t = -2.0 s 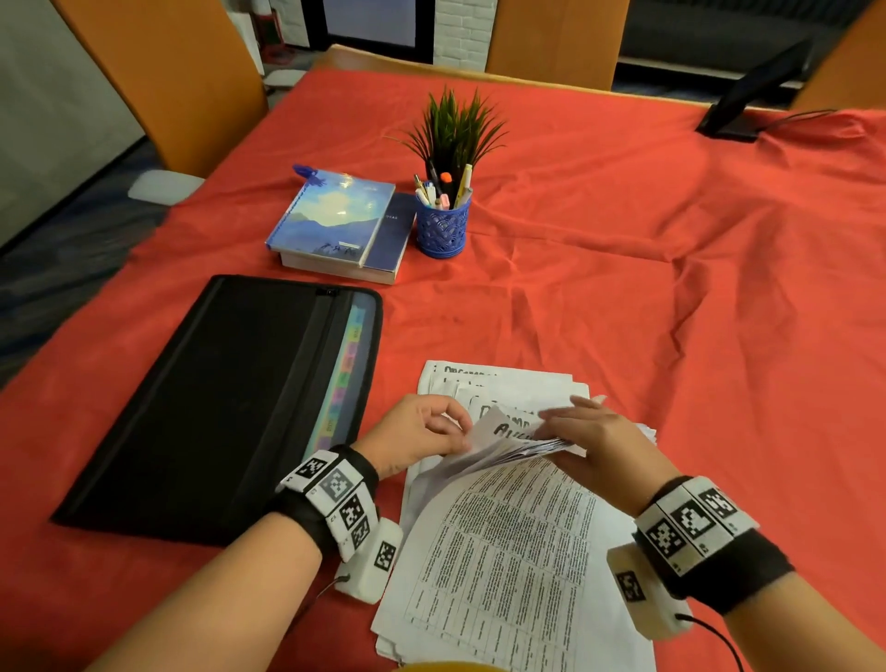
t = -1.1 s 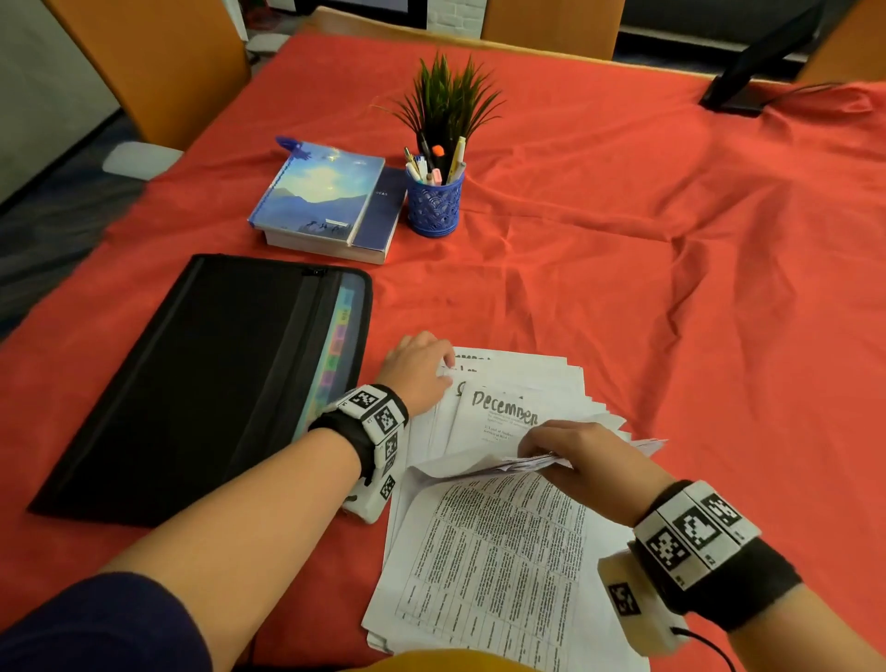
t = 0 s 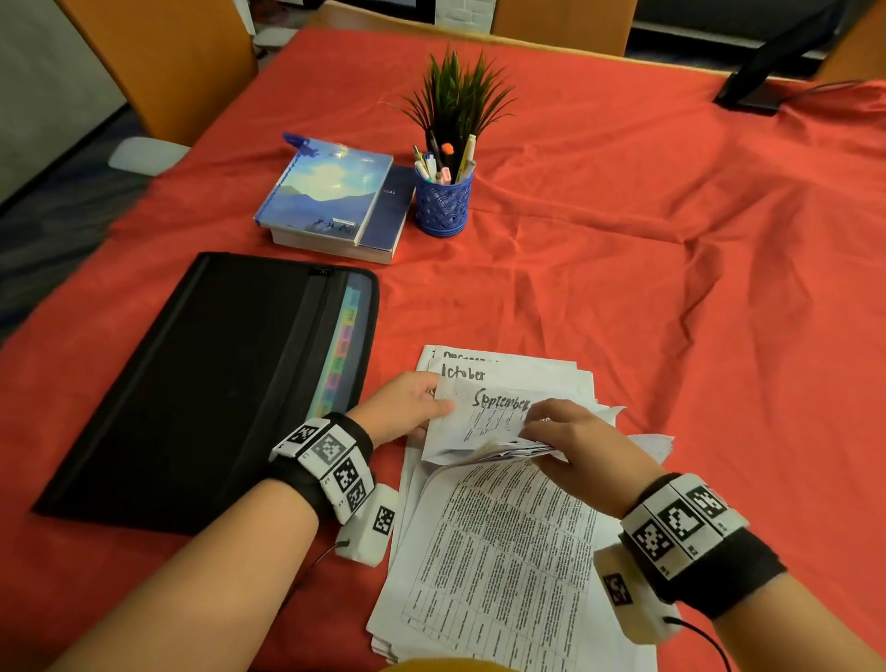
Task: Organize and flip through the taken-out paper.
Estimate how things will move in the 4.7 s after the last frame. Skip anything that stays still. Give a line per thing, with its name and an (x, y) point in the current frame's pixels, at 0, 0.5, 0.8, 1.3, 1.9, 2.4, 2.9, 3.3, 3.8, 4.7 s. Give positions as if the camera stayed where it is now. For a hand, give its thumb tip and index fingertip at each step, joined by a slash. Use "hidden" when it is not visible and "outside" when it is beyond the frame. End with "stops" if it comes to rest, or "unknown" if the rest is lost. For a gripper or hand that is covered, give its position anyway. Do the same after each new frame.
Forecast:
printed sheets headed October: (498, 374) (498, 374) (498, 374) (492, 394) hidden hidden hidden hidden (509, 396) (486, 361)
left hand: (455, 405)/(465, 399) (431, 380)/(438, 375) (439, 400)/(439, 391) (441, 382)/(442, 358) (441, 389)/(449, 386) (474, 401)/(476, 420) (445, 379)/(450, 384) (445, 378)/(436, 376) (456, 389)/(456, 400) (469, 413)/(466, 380)
right hand: (540, 464)/(518, 456) (548, 465)/(517, 454) (551, 469)/(523, 455) (541, 467)/(516, 451) (536, 460)/(507, 442) (546, 459)/(520, 440) (549, 454)/(525, 431) (555, 459)/(531, 443) (555, 463)/(533, 444) (560, 468)/(540, 450)

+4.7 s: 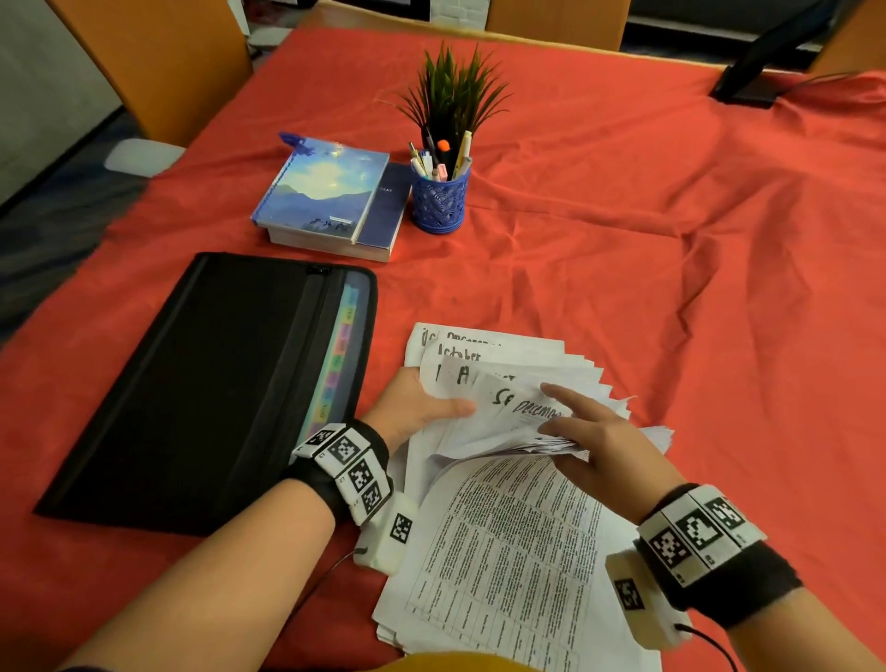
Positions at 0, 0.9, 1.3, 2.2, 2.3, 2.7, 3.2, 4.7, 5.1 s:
stack of printed papers: (509, 513) (509, 508) (509, 509) (509, 509) (508, 509) (507, 507) (508, 508) (512, 511) (534, 551)
printed sheet headed August: hidden hidden (472, 376) (497, 365) (497, 365) (474, 375) (475, 368) (371, 233) (393, 276)
printed sheets headed November: hidden hidden hidden hidden hidden (509, 409) (507, 407) (485, 380) (485, 380)
left hand: (469, 409)/(465, 376) (437, 408)/(424, 417) (425, 377)/(413, 341) (473, 428)/(456, 427) (474, 424)/(460, 424) (457, 414)/(451, 367) (458, 404)/(456, 405) (308, 183)/(339, 152) (319, 220)/(327, 184)
right hand: (560, 462)/(540, 444) (561, 460)/(536, 445) (559, 460)/(539, 444) (562, 465)/(537, 445) (561, 466)/(533, 444) (558, 459)/(531, 440) (559, 460)/(535, 443) (561, 445)/(546, 435) (604, 455)/(600, 446)

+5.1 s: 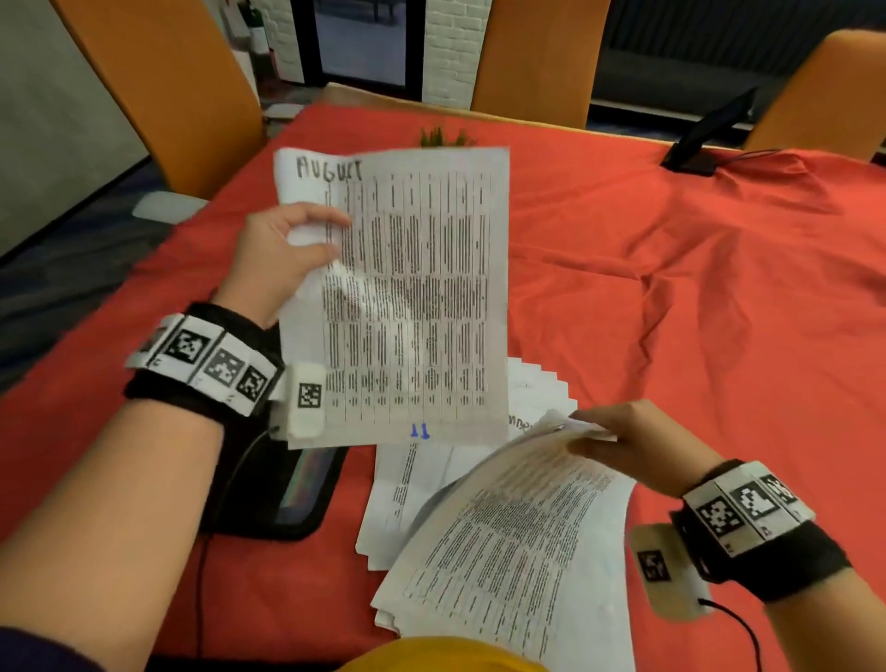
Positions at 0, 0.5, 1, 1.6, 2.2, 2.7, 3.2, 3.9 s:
stack of printed papers: (515, 533) (499, 521) (495, 513) (490, 511) (493, 517) (551, 500) (508, 505) (514, 511)
printed sheet headed August: (397, 295) (394, 323) (370, 276) (374, 287) (392, 257) (473, 393) hidden hidden
left hand: (340, 251)/(350, 223) (347, 281)/(367, 266) (317, 243)/(333, 220) (325, 262)/(342, 237) (330, 231)/(329, 201) (473, 397)/(439, 339) (489, 447)/(496, 423) (466, 419)/(458, 421)
right hand: (572, 446)/(569, 440) (523, 425)/(518, 383) (537, 469)/(528, 454) (512, 434)/(507, 401) (568, 465)/(529, 412) (623, 416)/(606, 405) (534, 425)/(530, 409) (549, 462)/(531, 451)

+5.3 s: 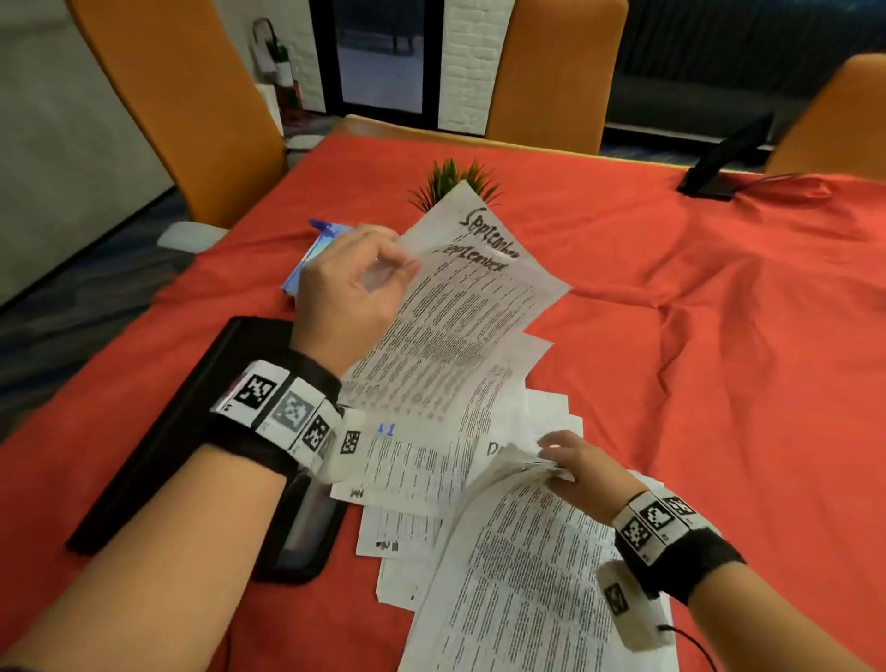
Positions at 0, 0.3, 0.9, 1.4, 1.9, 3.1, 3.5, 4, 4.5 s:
stack of printed papers: (519, 554) (528, 567) (646, 630) (535, 559) (522, 544) (522, 548) (526, 544) (523, 538) (516, 543)
printed sheets headed September: (443, 305) (446, 239) (534, 436) (469, 452) hidden hidden hidden hidden hidden
printed sheets headed October: hidden hidden hidden hidden hidden hidden (466, 385) (472, 386) (442, 355)
printed sheets headed November: (429, 457) (429, 457) (429, 457) (429, 457) (429, 457) (480, 417) (493, 418) stops
left hand: (408, 259)/(399, 266) (395, 173)/(386, 171) (451, 344)/(443, 350) (470, 420)/(472, 434) (501, 477)/(502, 463) (458, 452)/(450, 440) (442, 431)/(428, 412) (429, 423)/(433, 425) (384, 329)/(389, 333)
right hand: (546, 481)/(533, 471) (575, 484)/(567, 475) (736, 575)/(697, 541) (562, 476)/(546, 458) (553, 480)/(538, 438) (566, 478)/(567, 471) (560, 480)/(547, 459) (541, 468)/(531, 457) (539, 472)/(528, 465)

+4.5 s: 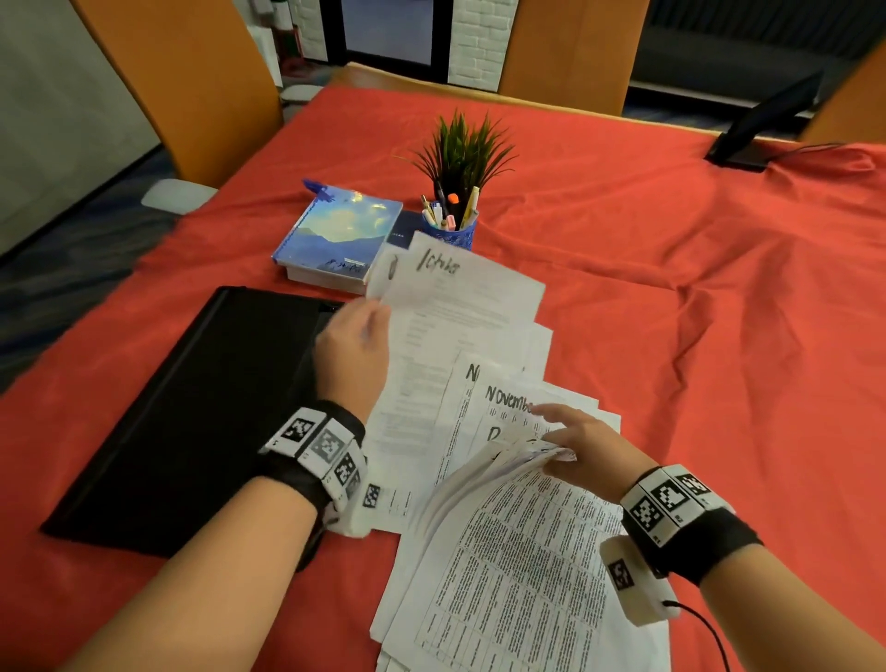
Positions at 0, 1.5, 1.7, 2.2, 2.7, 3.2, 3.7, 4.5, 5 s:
stack of printed papers: (515, 540) (530, 586) (535, 573) (532, 547) (532, 547) (530, 561) (556, 606) (582, 594) (560, 567)
printed sheets headed October: (443, 339) (490, 444) (493, 433) (501, 433) (554, 426) hidden hidden hidden hidden
printed sheets headed November: (491, 402) hidden hidden hidden (481, 415) (510, 395) (395, 268) (484, 454) (472, 447)
left hand: (379, 311)/(385, 314) (457, 453)/(466, 448) (452, 445)/(459, 434) (460, 460)/(478, 441) (436, 428)/(430, 412) (448, 395)/(442, 414) (283, 190)/(280, 178) (467, 445)/(456, 437) (441, 452)/(433, 449)
right hand: (543, 467)/(531, 459) (593, 515)/(584, 495) (583, 489)/(575, 470) (595, 478)/(582, 462) (577, 478)/(577, 418) (563, 489)/(552, 467) (612, 509)/(593, 498) (629, 486)/(616, 473) (579, 461)/(567, 436)

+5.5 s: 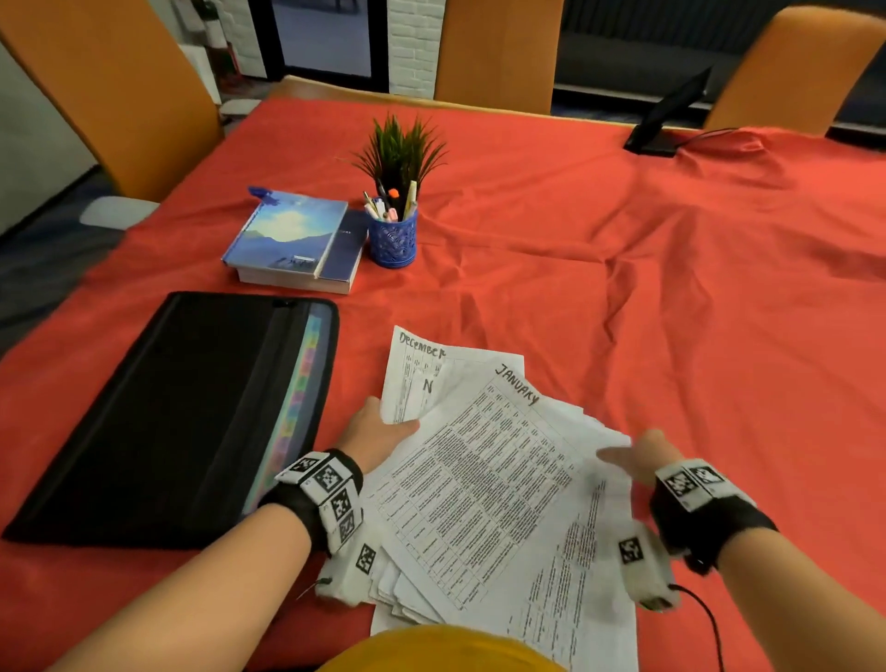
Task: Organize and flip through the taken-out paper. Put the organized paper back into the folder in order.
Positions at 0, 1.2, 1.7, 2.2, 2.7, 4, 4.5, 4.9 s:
stack of printed papers: (491, 492) (474, 310) (472, 334) (486, 350) (475, 341) (458, 431) (461, 419) (449, 414)
left hand: (414, 420)/(392, 413) (420, 310)/(401, 273) (408, 304)/(397, 276) (404, 303)/(410, 294) (386, 281)/(364, 255) (314, 410)/(275, 399) (345, 401)/(340, 426) (375, 439)/(350, 449)
right hand: (595, 462)/(635, 462) (533, 342)/(541, 322) (540, 304)/(627, 228) (551, 351)/(607, 273) (527, 343)/(550, 327) (506, 439)/(517, 405) (521, 436)/(508, 413) (497, 456)/(490, 413)

